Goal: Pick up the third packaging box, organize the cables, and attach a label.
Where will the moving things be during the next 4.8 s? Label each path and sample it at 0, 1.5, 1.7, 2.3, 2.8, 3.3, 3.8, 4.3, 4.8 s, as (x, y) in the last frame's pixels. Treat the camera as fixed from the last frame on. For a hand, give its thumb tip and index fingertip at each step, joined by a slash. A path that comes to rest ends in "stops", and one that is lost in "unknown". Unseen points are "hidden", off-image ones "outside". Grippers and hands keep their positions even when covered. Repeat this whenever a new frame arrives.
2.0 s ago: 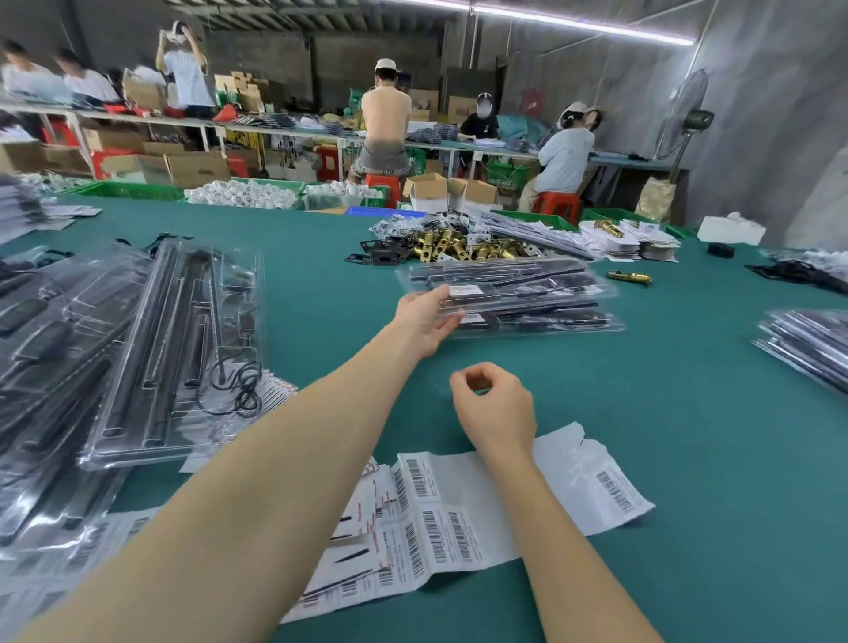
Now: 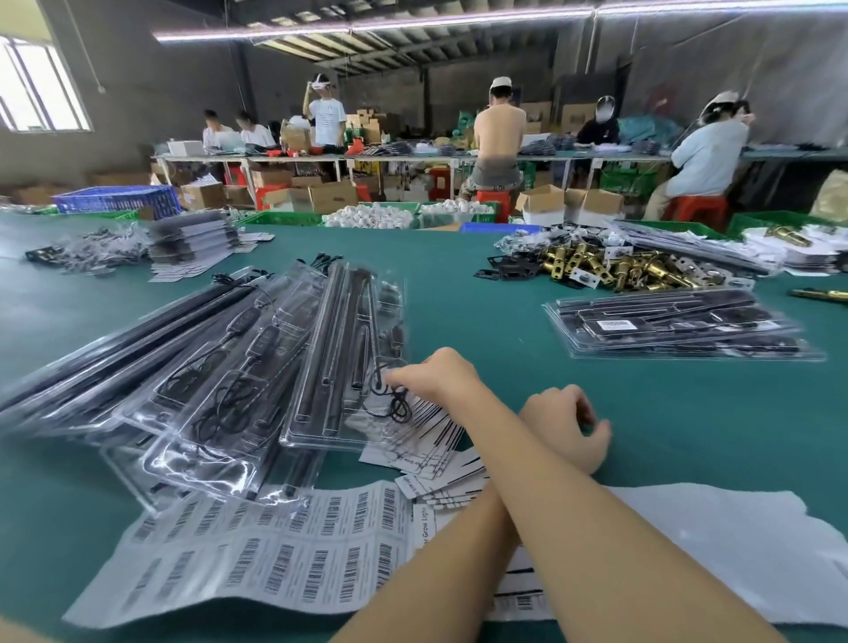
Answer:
clear blister pack with black grow light: (347, 351) (478, 277) (469, 272) (608, 385) (619, 402) (624, 383) (618, 397) (594, 389) (576, 360)
black USB cable: (391, 398) hidden (521, 311) (666, 420) (666, 402) (690, 409) (713, 416) (738, 424) (775, 376)
right hand: (388, 375)/(421, 379) (486, 274)/(475, 297) (493, 272)/(486, 286) (633, 375)/(642, 360) (693, 358)/(658, 365) (779, 359)/(743, 378) (736, 387)/(733, 393) (771, 395)/(765, 406) (708, 388)/(736, 373)

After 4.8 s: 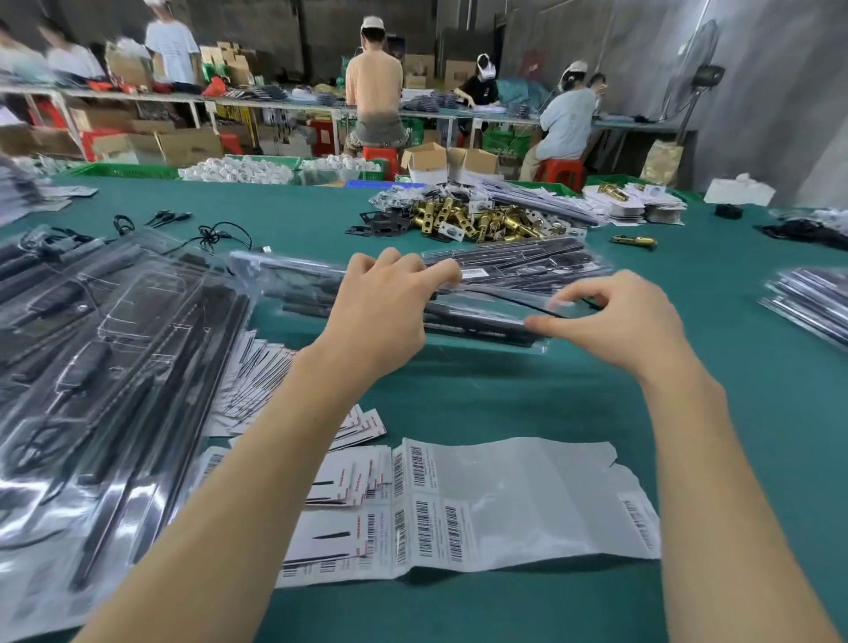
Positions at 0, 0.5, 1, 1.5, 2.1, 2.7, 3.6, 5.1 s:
clear blister pack with black grow light: (398, 300) (442, 271) (474, 308) (494, 345) (509, 351) stops
black USB cable: (570, 302) (526, 374) (395, 364) (346, 379) (371, 348) (455, 362) (452, 323) (437, 334)
left hand: (411, 290)/(456, 264) (412, 271)/(383, 254) (424, 346)/(417, 325) (381, 340)/(370, 326) (372, 311)/(387, 318) (435, 316)/(436, 321) (448, 329)/(459, 317) (441, 338)/(439, 324)
right hand: (523, 318)/(547, 303) (530, 270)/(522, 288) (465, 358)/(465, 375) (457, 406)/(447, 378) (418, 358)/(432, 356) (440, 326)/(442, 329) (467, 319)/(470, 302) (465, 348)/(454, 368)

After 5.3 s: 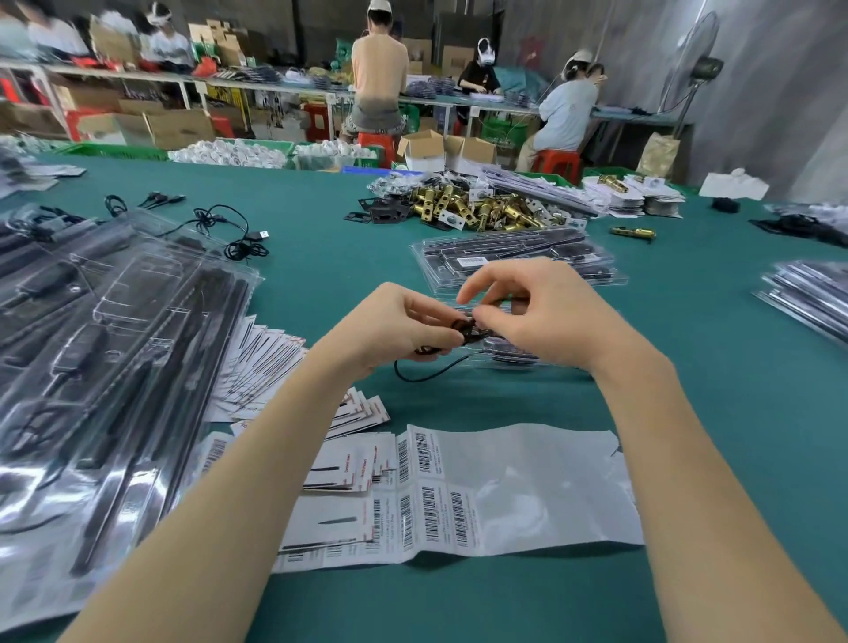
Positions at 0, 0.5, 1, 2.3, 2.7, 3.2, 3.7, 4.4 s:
black USB cable: (453, 335) (489, 344) (455, 307) (462, 325) (452, 308) (413, 331) stops
left hand: (459, 340)/(467, 323) (472, 349)/(489, 310) (450, 308)/(446, 296) (457, 317)/(450, 309) (421, 300)/(435, 301) (423, 305)/(438, 312) (409, 319)/(418, 324) (417, 312)/(419, 320)
right hand: (474, 306)/(457, 307) (469, 321)/(460, 319) (479, 350)/(450, 334) (466, 309)/(458, 308) (470, 300)/(463, 302) (424, 324)/(414, 308) (421, 361)/(410, 314) (428, 351)/(422, 317)

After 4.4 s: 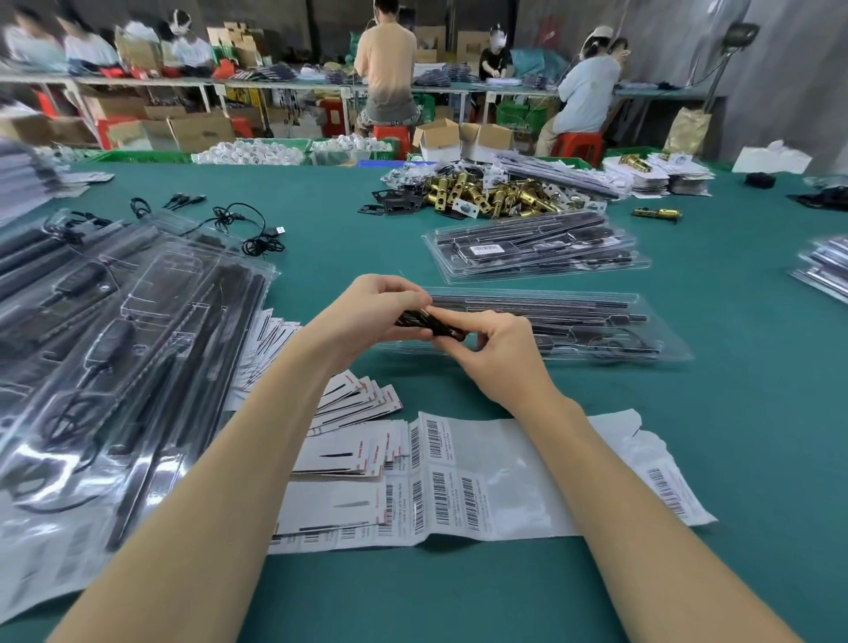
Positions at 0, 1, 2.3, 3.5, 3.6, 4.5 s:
black USB cable: (428, 322) (425, 332) (418, 343) (444, 337) (445, 336) (449, 342)
left hand: (428, 301)/(430, 309) (383, 343)/(383, 343) (385, 299)/(388, 304) (439, 335)/(450, 325) (440, 329)/(452, 325) (436, 331)/(446, 335)
right hand: (440, 340)/(433, 305) (441, 336)/(431, 310) (438, 344)/(420, 324) (452, 335)/(443, 330) (453, 332)/(446, 332) (462, 350)/(452, 339)

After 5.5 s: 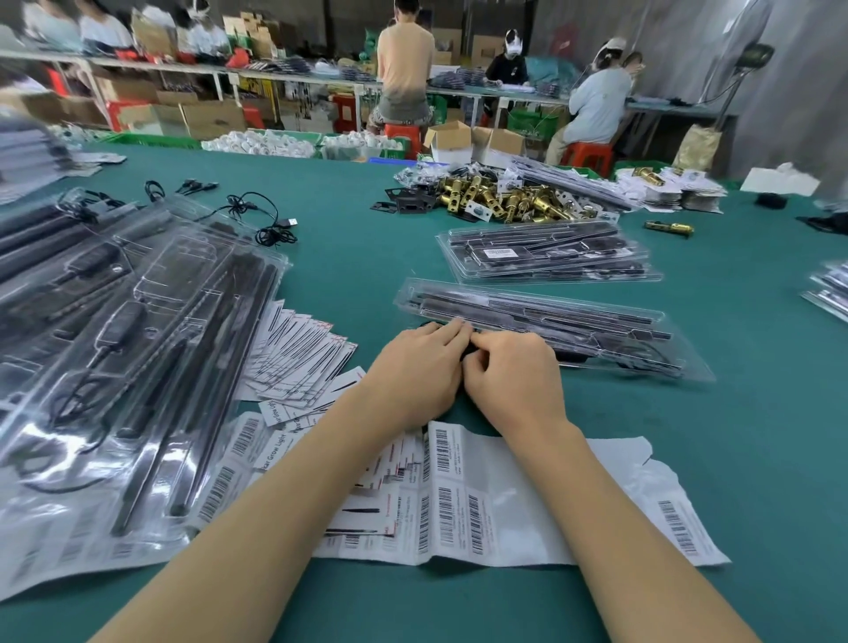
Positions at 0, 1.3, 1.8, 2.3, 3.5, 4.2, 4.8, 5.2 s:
black USB cable: (469, 346) hidden hidden (465, 345) (460, 352) (451, 353) (452, 347) (446, 341)
white product label card: hidden (314, 363) (311, 361) (443, 335) (453, 323) (472, 323) stops
right hand: (478, 348)/(469, 355) (324, 346)/(313, 349) (330, 346)/(321, 357) (475, 347)/(465, 337) (478, 335)/(467, 341) (466, 367)/(460, 311) (457, 365)/(457, 312) (453, 368)/(452, 320)

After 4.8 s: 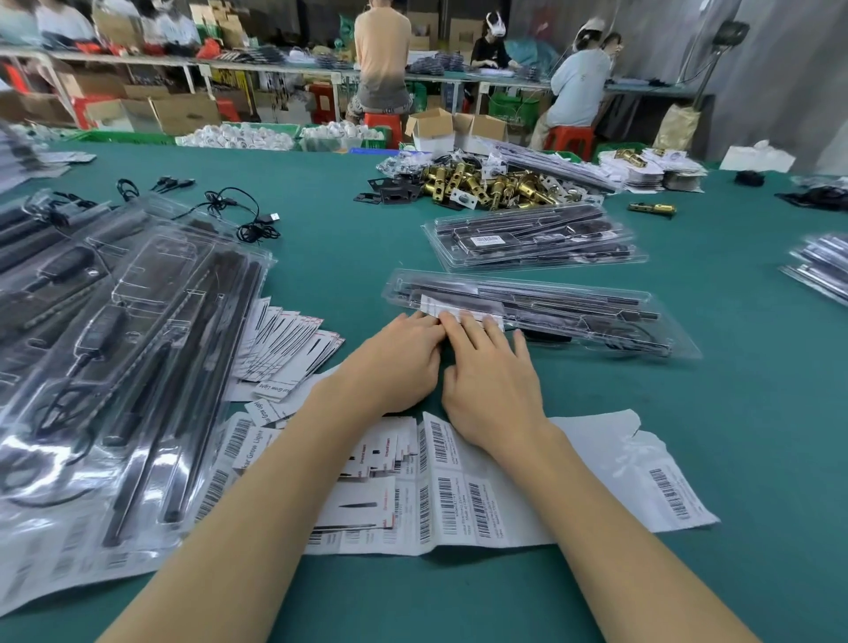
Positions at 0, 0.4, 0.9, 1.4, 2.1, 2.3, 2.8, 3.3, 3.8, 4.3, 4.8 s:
white product label card: (461, 313) (457, 316) (453, 319) (451, 318) (455, 322) (456, 323) (452, 322) (450, 326) (455, 332) stops
left hand: (431, 338)/(449, 328) (418, 337)/(435, 334) (386, 306)/(370, 278) (415, 329)/(403, 310) (415, 324)/(403, 317) (414, 323)/(402, 315) (412, 326)/(402, 316) (421, 329)/(405, 318) (428, 340)/(402, 329) (391, 320)/(405, 329) (423, 311)/(402, 330)
right hand: (449, 355)/(447, 302) (446, 357)/(442, 310) (428, 353)/(430, 311) (423, 354)/(426, 313) (436, 363)/(436, 324) (436, 363)/(441, 327) (429, 368)/(440, 324) (477, 336)/(473, 330) (533, 345)/(520, 322) (527, 332)/(521, 322) (496, 345)/(493, 324)

